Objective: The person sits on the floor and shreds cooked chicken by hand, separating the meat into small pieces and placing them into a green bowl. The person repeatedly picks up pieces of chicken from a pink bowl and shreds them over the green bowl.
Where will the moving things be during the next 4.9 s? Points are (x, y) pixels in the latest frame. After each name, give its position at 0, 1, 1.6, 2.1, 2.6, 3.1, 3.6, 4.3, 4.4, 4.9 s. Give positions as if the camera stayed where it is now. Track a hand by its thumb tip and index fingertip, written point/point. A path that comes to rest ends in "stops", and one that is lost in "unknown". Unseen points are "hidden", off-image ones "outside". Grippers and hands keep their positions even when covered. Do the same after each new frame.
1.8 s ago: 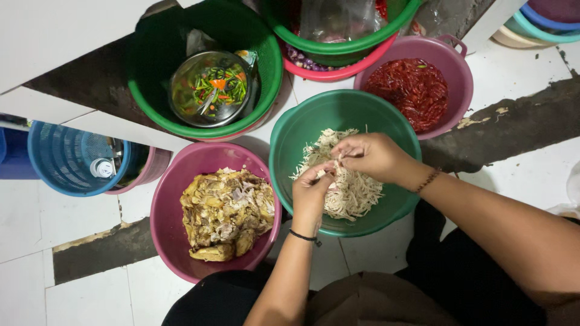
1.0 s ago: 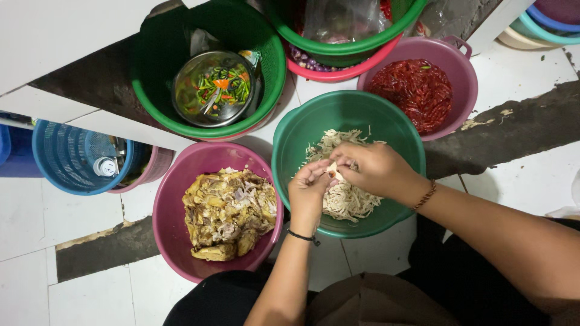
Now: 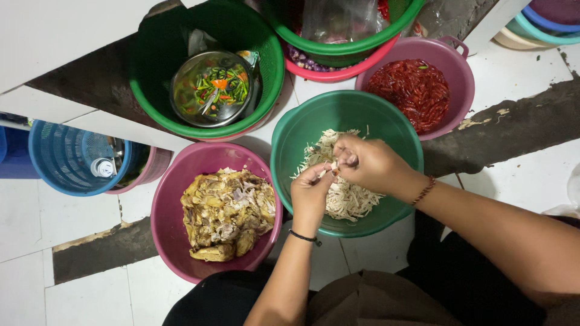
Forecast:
small pale chicken piece: (333, 168) (332, 171) (337, 166) (329, 168) (335, 167) (344, 164) (332, 168) (324, 165) (325, 162) (335, 166)
left hand: (334, 173)/(333, 164) (330, 173)/(332, 168) (334, 172)/(335, 169) (330, 171)/(331, 165) (331, 173)/(329, 166) (331, 174)/(336, 163) (321, 174)/(301, 149) (326, 172)/(327, 165) (325, 172)/(326, 164) (335, 173)/(337, 167)
right hand: (340, 169)/(339, 154) (349, 159)/(349, 151) (343, 169)/(339, 158) (356, 159)/(349, 155) (343, 168)/(337, 156) (346, 167)/(338, 160) (336, 175)/(337, 165) (357, 157)/(354, 146) (356, 158)/(354, 149) (353, 165)/(352, 157)

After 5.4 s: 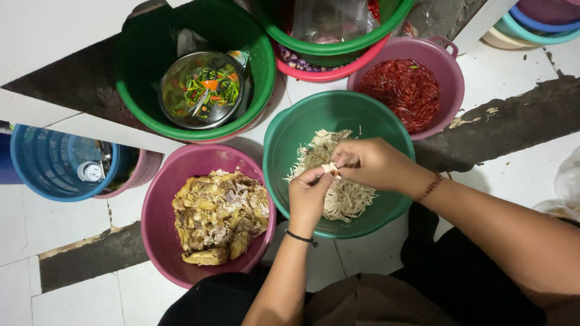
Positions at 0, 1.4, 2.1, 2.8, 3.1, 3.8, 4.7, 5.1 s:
left hand: (331, 173)/(333, 168) (330, 172)/(328, 166) (323, 169)/(323, 163) (324, 171)/(325, 167) (324, 169)/(326, 166) (291, 177)/(282, 163) (210, 190)/(206, 181) (232, 173)/(231, 169)
right hand: (341, 174)/(337, 162) (336, 166)/(330, 156) (331, 166)/(326, 157) (329, 171)/(326, 160) (327, 170)/(323, 159) (348, 182)/(330, 153) (357, 177)/(339, 158) (364, 177)/(345, 162)

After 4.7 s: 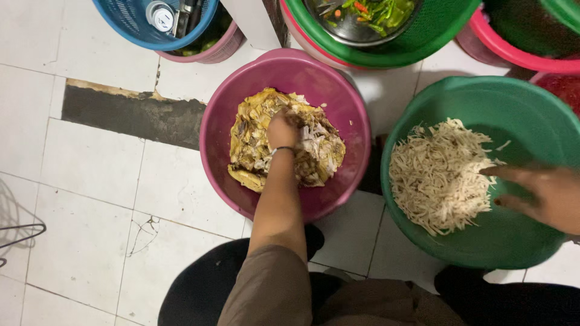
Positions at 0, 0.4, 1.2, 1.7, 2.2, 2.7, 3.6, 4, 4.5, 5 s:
yellow-skinned chicken piece: hidden hidden (299, 98) (375, 138) (485, 195) (457, 184) (480, 194) (492, 197) (479, 183) (496, 194)
left hand: (288, 118)/(286, 104) (312, 108)/(310, 102) (296, 85)/(306, 81) (377, 127)/(394, 113) (484, 185)/(502, 167) (478, 197)/(478, 185) (486, 201)/(488, 195) (484, 189)/(498, 180) (488, 198)/(492, 180) (486, 206)/(490, 200)
right hand: (491, 203)/(477, 167) (489, 202)/(471, 172) (498, 201)/(486, 171) (495, 194)/(490, 179) (507, 215)/(517, 189) (515, 199)/(519, 186) (529, 224)/(525, 208) (522, 224)/(525, 204) (536, 213)/(532, 196) (529, 223)/(538, 191)

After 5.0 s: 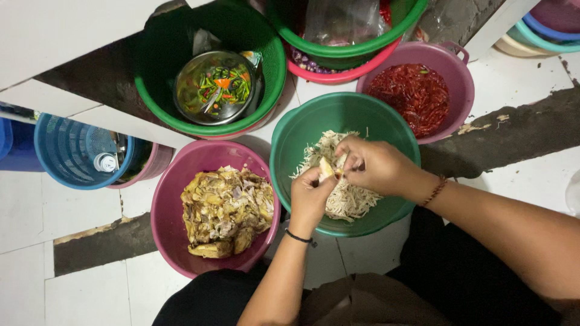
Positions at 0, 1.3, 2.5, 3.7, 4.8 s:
left hand: (335, 179)/(336, 175) (331, 174)/(335, 162) (336, 176)/(333, 172) (340, 173)/(339, 168) (340, 176)/(340, 171)
right hand: (348, 177)/(341, 155) (357, 172)/(344, 161) (343, 172)/(339, 160) (356, 169)/(349, 162) (352, 162)/(344, 156)

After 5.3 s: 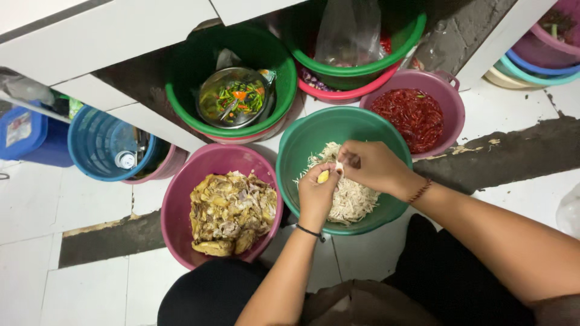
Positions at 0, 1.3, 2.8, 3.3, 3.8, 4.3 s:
left hand: (340, 170)/(338, 166) (341, 167)/(341, 163) (329, 168)/(330, 166) (330, 170)/(330, 165) (329, 169)/(329, 166) (318, 172)/(332, 162)
right hand: (344, 167)/(342, 159) (357, 170)/(353, 164) (341, 164)/(340, 155) (340, 168)/(339, 157) (337, 167)/(335, 160) (338, 163)/(336, 156)

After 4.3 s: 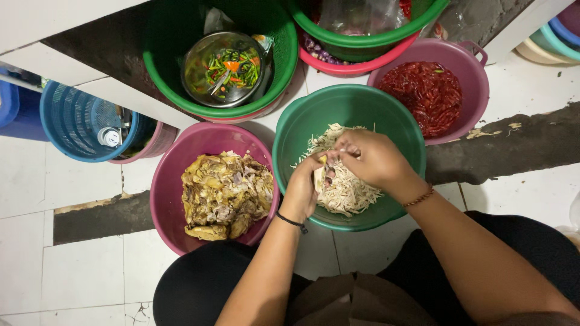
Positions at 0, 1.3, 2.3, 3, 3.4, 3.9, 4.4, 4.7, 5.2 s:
yellow-skinned chicken piece: (321, 171) (327, 147) (326, 159) (311, 153) (307, 153) (310, 155) (312, 157) (319, 157) (322, 156)
left hand: (318, 164)/(334, 153) (331, 156)/(331, 145) (326, 167)/(326, 158) (324, 154)/(325, 149) (317, 154)/(319, 150) (319, 160)/(321, 154) (323, 159)/(323, 154) (326, 160)/(326, 154) (333, 161)/(334, 154)
right hand: (340, 157)/(338, 149) (337, 154)/(337, 138) (349, 151)/(341, 128) (342, 149)/(339, 142) (350, 137)/(343, 130) (303, 179)/(281, 163) (328, 162)/(326, 149) (336, 160)/(333, 150) (339, 153)/(337, 141)

